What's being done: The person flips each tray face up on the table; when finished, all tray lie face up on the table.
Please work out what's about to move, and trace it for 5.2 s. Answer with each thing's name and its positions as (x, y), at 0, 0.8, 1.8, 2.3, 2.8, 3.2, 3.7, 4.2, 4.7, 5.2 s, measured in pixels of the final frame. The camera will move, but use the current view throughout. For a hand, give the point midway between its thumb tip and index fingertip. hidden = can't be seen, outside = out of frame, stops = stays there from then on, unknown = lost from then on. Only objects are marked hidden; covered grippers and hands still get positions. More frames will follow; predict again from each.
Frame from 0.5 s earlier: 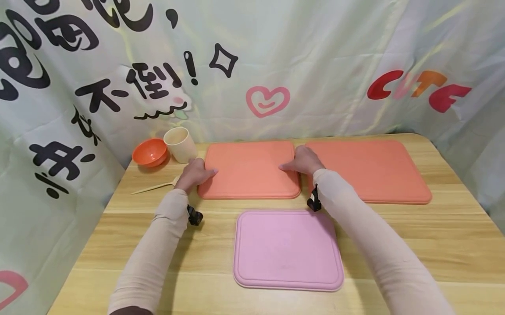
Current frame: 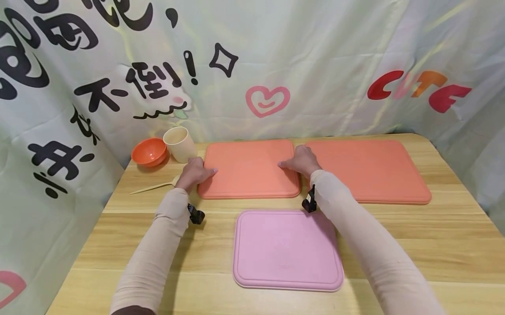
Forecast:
medium orange tray: (249, 169) (249, 167) (253, 155) (254, 146) (251, 139) (250, 135) (248, 135) (247, 138) (248, 143) (248, 147)
left hand: (213, 171) (213, 169) (213, 157) (212, 149) (210, 142) (207, 140) (204, 139) (203, 142) (204, 146) (213, 156)
right hand: (291, 164) (293, 161) (300, 145) (303, 136) (305, 132) (303, 131) (302, 130) (299, 135) (299, 140) (293, 150)

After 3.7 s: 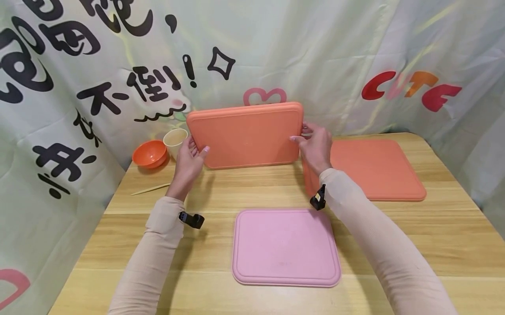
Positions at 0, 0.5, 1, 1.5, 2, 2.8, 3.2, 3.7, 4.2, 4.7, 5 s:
medium orange tray: (246, 136) (245, 139) (246, 143) (245, 147) (245, 151) (246, 157) (246, 160) stops
left hand: (203, 140) (202, 143) (203, 147) (212, 157) (214, 159) (214, 169) (216, 177) (218, 182) (216, 187) (220, 180) (222, 183)
right hand: (298, 130) (296, 135) (295, 140) (290, 150) (292, 149) (284, 163) (287, 168) (287, 177) (286, 181) (288, 176) (302, 176)

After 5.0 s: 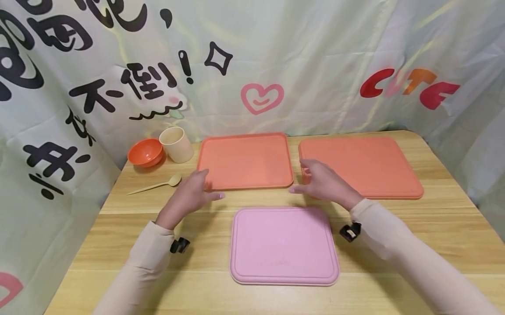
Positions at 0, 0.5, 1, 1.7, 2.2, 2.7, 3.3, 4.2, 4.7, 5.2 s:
small pink tray: (284, 245) (284, 245) (284, 245) (285, 245) (283, 244) (278, 235) (275, 221) (269, 203) stops
left hand: (219, 182) (228, 212) (238, 241) (241, 239) (240, 237) (237, 231) (231, 215) (225, 204) stops
right hand: (300, 175) (331, 208) (335, 229) (327, 233) (326, 230) (323, 218) (322, 205) (322, 197) stops

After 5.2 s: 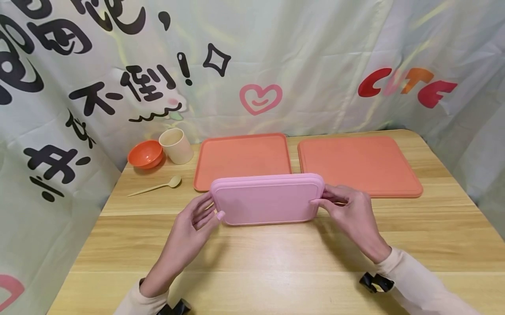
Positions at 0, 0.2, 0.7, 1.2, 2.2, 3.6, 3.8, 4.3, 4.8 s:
small pink tray: (267, 199) (267, 199) (267, 199) (268, 200) (269, 206) (263, 223) stops
left hand: (222, 203) (222, 204) (221, 205) (221, 206) (224, 219) (223, 249) (224, 250) (230, 212) (272, 174)
right hand: (320, 196) (321, 197) (321, 198) (322, 199) (319, 212) (308, 242) (307, 244) (333, 214) (366, 178)

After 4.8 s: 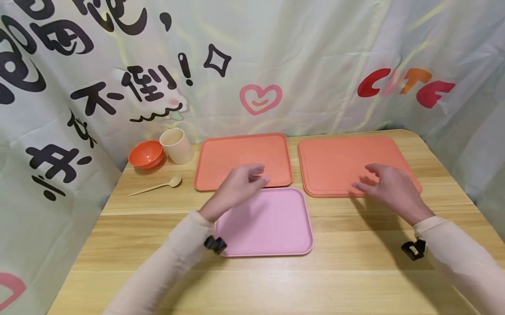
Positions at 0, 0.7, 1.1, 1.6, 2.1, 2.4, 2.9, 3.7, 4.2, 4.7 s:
large orange tray: (357, 165) (357, 165) (357, 165) (359, 166) (359, 167) (360, 166) (356, 162) (355, 157) (354, 149) (355, 143)
left hand: (272, 173) (305, 156) (311, 160) (312, 160) (310, 163) (313, 161) (309, 154) (309, 148) (310, 147) (309, 137)
right hand: (365, 177) (388, 162) (392, 162) (399, 157) (401, 155) (408, 149) (411, 144) (406, 142) (410, 133) (414, 128)

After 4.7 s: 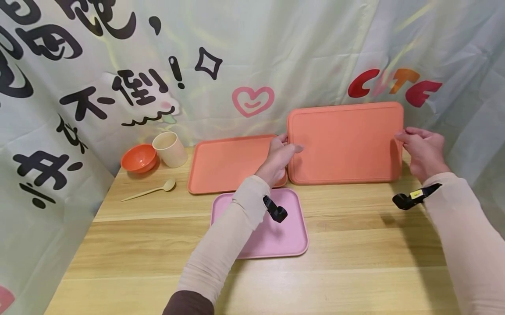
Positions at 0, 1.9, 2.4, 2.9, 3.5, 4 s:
large orange tray: (346, 144) (358, 144) (358, 156) (355, 158) (352, 159) (349, 160)
left hand: (301, 138) (308, 144) (312, 156) (308, 163) (310, 175) (312, 174)

